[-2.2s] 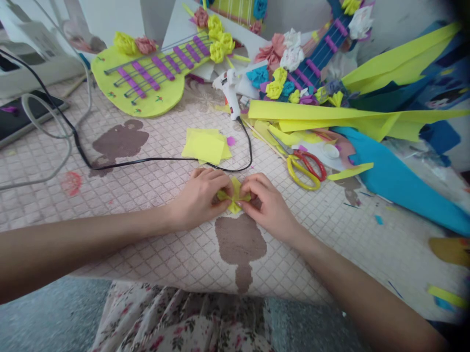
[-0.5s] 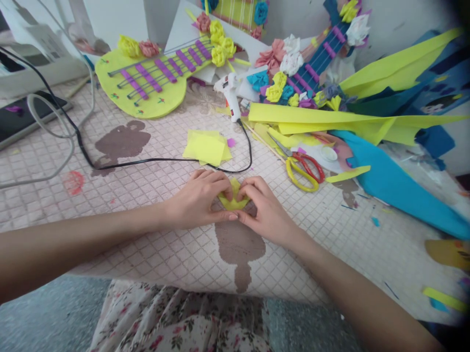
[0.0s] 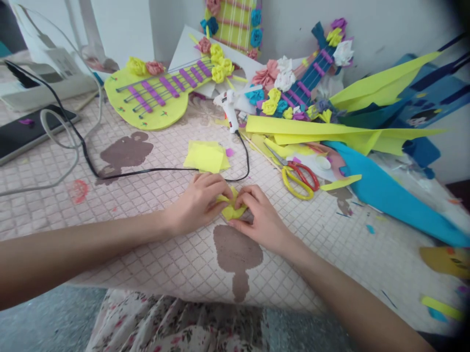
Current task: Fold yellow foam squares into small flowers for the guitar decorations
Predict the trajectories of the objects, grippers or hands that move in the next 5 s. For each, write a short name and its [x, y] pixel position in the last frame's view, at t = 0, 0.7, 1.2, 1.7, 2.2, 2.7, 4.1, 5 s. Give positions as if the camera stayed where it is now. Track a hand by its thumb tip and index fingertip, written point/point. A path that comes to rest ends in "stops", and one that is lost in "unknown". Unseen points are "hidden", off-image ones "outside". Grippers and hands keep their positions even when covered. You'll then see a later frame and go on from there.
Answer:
left hand: [224, 201]/[230, 202] [225, 211]/[229, 208] [225, 213]/[226, 209] [224, 206]/[225, 207] [226, 215]/[225, 211] [227, 214]/[226, 209] [233, 220]/[227, 209] [232, 212]/[229, 212]
right hand: [230, 221]/[236, 211] [241, 210]/[240, 211] stops

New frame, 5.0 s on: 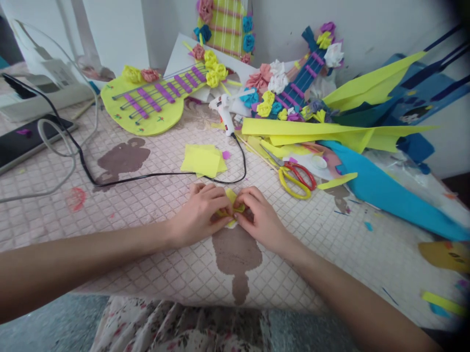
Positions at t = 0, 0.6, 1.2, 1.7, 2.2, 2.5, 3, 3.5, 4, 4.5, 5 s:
small folded yellow foam square: [231, 208] [231, 208] [233, 207] [232, 209] [232, 209] [234, 209] [233, 213] [239, 200] [236, 195] [234, 197] [233, 199]
left hand: [230, 214]/[227, 215] [230, 217]/[226, 216] [230, 221]/[226, 215] [227, 206]/[223, 204] [223, 201]/[224, 194] [222, 200]/[223, 202] [229, 203]/[226, 204] [232, 215]/[232, 210] [226, 193]/[222, 194] [225, 195]/[222, 186] [223, 208]/[223, 210]
right hand: [238, 213]/[236, 212] [239, 213]/[237, 211] [246, 207]/[245, 203] [248, 202]/[245, 200] [250, 194]/[246, 195] [246, 198]/[244, 195] [241, 205]/[241, 201] [252, 197]/[250, 188] [250, 198]/[251, 184] [245, 207]/[238, 210] [242, 211]/[242, 214]

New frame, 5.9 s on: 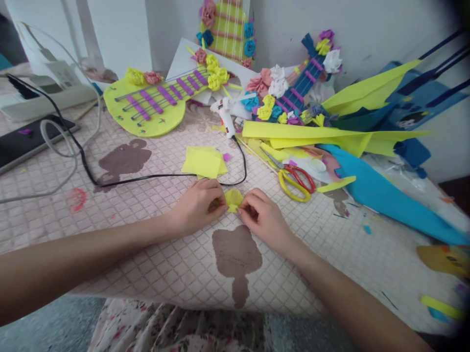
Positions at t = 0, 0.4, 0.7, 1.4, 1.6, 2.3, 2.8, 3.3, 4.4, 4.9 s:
left hand: [222, 205]/[220, 208] [225, 205]/[220, 208] [224, 205]/[220, 207] [229, 205]/[228, 207] [229, 206]/[226, 206] [232, 212]/[228, 198] [225, 200]/[224, 198] [238, 199]/[233, 198] [231, 197]/[229, 198] [222, 206]/[226, 195]
right hand: [243, 210]/[246, 215] [242, 210]/[245, 215] [243, 210]/[245, 215] [241, 210]/[238, 210] [241, 210]/[239, 210] [247, 201]/[247, 200] [248, 203]/[249, 199] [249, 196]/[249, 196] [252, 196]/[254, 188] [248, 207]/[245, 211]

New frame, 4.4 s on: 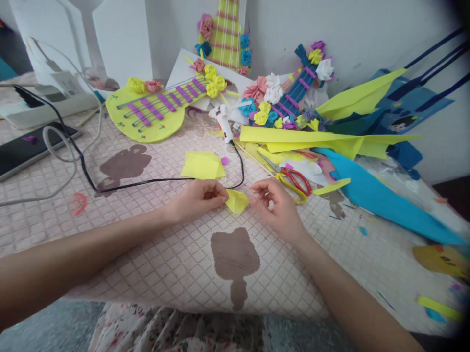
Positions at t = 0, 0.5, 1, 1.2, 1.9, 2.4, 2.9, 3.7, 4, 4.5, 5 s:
left hand: [229, 200]/[226, 201] [220, 209]/[224, 198] [221, 209]/[222, 213] [222, 209]/[221, 213] [223, 207]/[220, 211] [222, 208]/[220, 211] [223, 207]/[219, 210] [223, 207]/[219, 210] [223, 206]/[219, 210] [220, 207]/[226, 197] [222, 207]/[228, 206]
right hand: [249, 199]/[251, 191] [245, 209]/[242, 213] [241, 215]/[242, 217] [241, 214]/[242, 217] [240, 211]/[243, 216] [240, 212]/[243, 215] [241, 211]/[243, 215] [241, 211]/[243, 215] [241, 211]/[243, 216] [242, 211]/[243, 204] [239, 209]/[237, 208]

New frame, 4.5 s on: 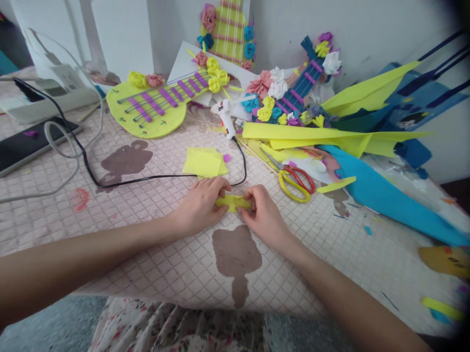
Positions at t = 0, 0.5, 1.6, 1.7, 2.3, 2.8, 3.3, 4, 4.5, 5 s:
left hand: [222, 204]/[228, 194] [224, 204]/[230, 204] [228, 206]/[229, 203] [229, 209]/[229, 204] [227, 205]/[226, 205] [226, 196]/[225, 200] [223, 195]/[224, 197] [225, 191]/[228, 189] [230, 196]/[229, 201] [233, 199]/[232, 202]
right hand: [244, 209]/[245, 202] [241, 207]/[239, 205] [243, 211]/[238, 210] [243, 210]/[238, 210] [242, 206]/[237, 208] [243, 198]/[242, 202] [242, 197]/[243, 201] [244, 196]/[244, 199] [248, 188]/[242, 193] [234, 199]/[240, 205]

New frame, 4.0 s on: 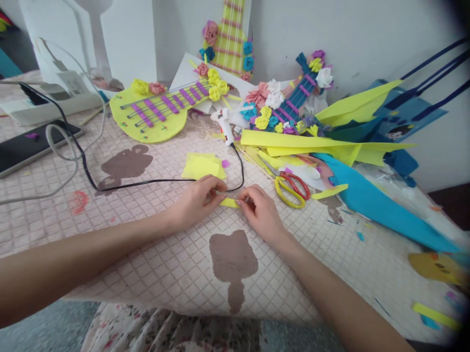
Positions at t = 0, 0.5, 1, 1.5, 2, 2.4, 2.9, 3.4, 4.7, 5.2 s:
small folded yellow foam square: [230, 202] [234, 204] [230, 206] [230, 203] [232, 200] [235, 201] [265, 182] [264, 185] [256, 186] [256, 186]
scissors with red and yellow handles: [283, 181] [283, 181] [283, 181] [283, 181] [283, 181] [283, 181] [283, 180] [289, 180] [269, 193] [269, 193]
left hand: [223, 196]/[225, 194] [228, 201]/[227, 206] [230, 204]/[229, 207] [228, 202]/[228, 204] [229, 193]/[227, 203] [234, 196]/[231, 200] [255, 179]/[255, 177] [252, 184]/[256, 182] [225, 194]/[228, 196] [226, 198]/[229, 201]
right hand: [241, 201]/[241, 204] [245, 194]/[239, 198] [232, 204]/[238, 210] [237, 204]/[234, 208] [238, 201]/[241, 205] [241, 200]/[245, 205] [285, 188]/[295, 182] [292, 189]/[301, 182] unknown

